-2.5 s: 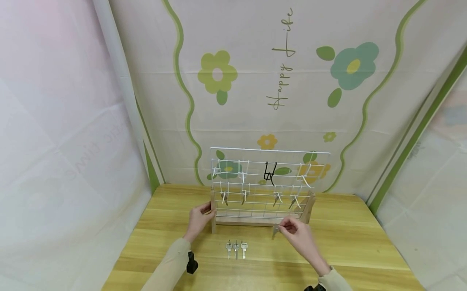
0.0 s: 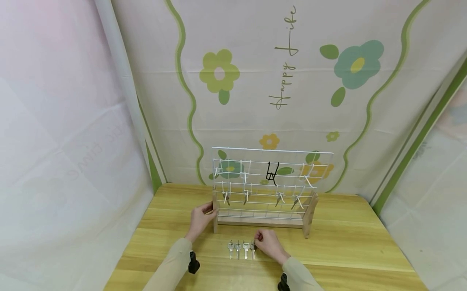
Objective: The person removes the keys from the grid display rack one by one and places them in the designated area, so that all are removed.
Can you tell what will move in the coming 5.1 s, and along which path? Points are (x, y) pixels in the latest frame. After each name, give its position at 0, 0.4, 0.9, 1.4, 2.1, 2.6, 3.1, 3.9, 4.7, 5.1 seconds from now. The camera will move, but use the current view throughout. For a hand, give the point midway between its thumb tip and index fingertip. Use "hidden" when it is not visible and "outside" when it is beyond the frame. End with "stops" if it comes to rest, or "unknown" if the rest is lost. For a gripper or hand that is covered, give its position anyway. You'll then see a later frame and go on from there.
silver key: (227, 199) (227, 199) (227, 199) (227, 199) (227, 199) (226, 198) (226, 199) (226, 205) (226, 212) (232, 217)
right hand: (256, 245) (256, 244) (254, 238) (241, 222) (228, 203) (226, 198) (225, 198) (226, 203) (229, 207) (234, 215)

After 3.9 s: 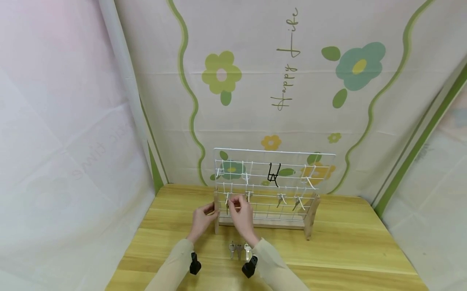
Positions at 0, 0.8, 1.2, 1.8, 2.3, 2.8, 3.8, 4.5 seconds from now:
silver key: (228, 206) (228, 213) (233, 218) (250, 235) (260, 248) (262, 251) stops
right hand: (228, 203) (231, 208) (236, 216) (252, 233) (263, 244) stops

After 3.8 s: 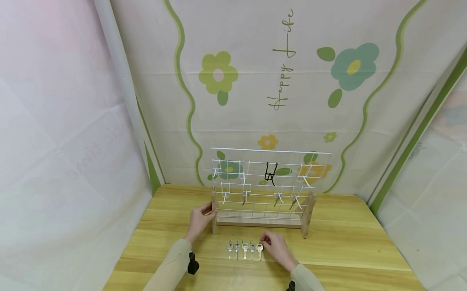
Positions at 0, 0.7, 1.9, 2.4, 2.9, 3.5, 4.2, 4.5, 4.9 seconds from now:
silver key: (245, 198) (245, 198) (245, 198) (244, 198) (245, 202) (243, 208) (248, 218) (255, 225) (266, 239)
right hand: (261, 245) (261, 244) (249, 198) (247, 197) (247, 200) (247, 205) (252, 215) (259, 224) (268, 234)

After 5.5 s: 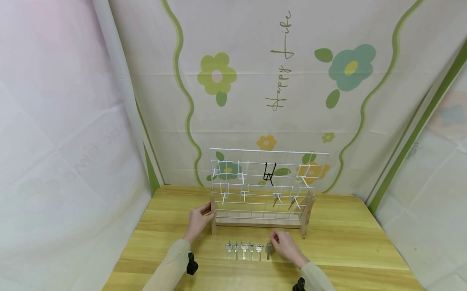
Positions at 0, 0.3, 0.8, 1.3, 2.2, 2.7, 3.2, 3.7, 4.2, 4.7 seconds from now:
right hand: (271, 243) (271, 244) (268, 243) (266, 245) (272, 224) (280, 203) (280, 200) (280, 202) (280, 206) (281, 208)

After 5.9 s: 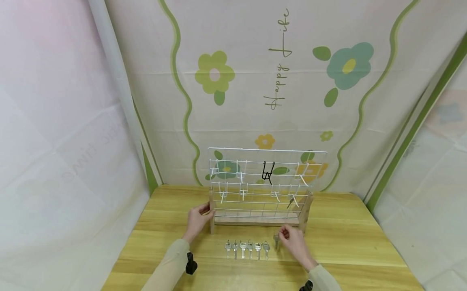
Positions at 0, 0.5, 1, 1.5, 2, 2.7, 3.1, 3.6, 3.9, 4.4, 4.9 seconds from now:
silver key: (277, 239) (276, 248) stops
silver key: (290, 202) (290, 202) (290, 202) (290, 202) (290, 202) (290, 202) (291, 202) (293, 205) (293, 211) (296, 213) (293, 216)
right hand: (280, 237) (279, 244) (277, 245) (277, 245) (280, 237) (298, 205) (297, 201) (299, 205) (301, 209) (302, 212) (302, 217)

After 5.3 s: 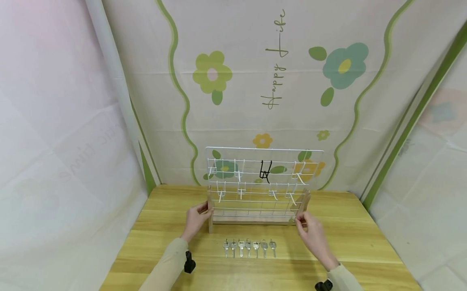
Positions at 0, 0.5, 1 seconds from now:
silver key: (293, 221) (285, 238) (283, 245)
right hand: (297, 223) (289, 237) (285, 240)

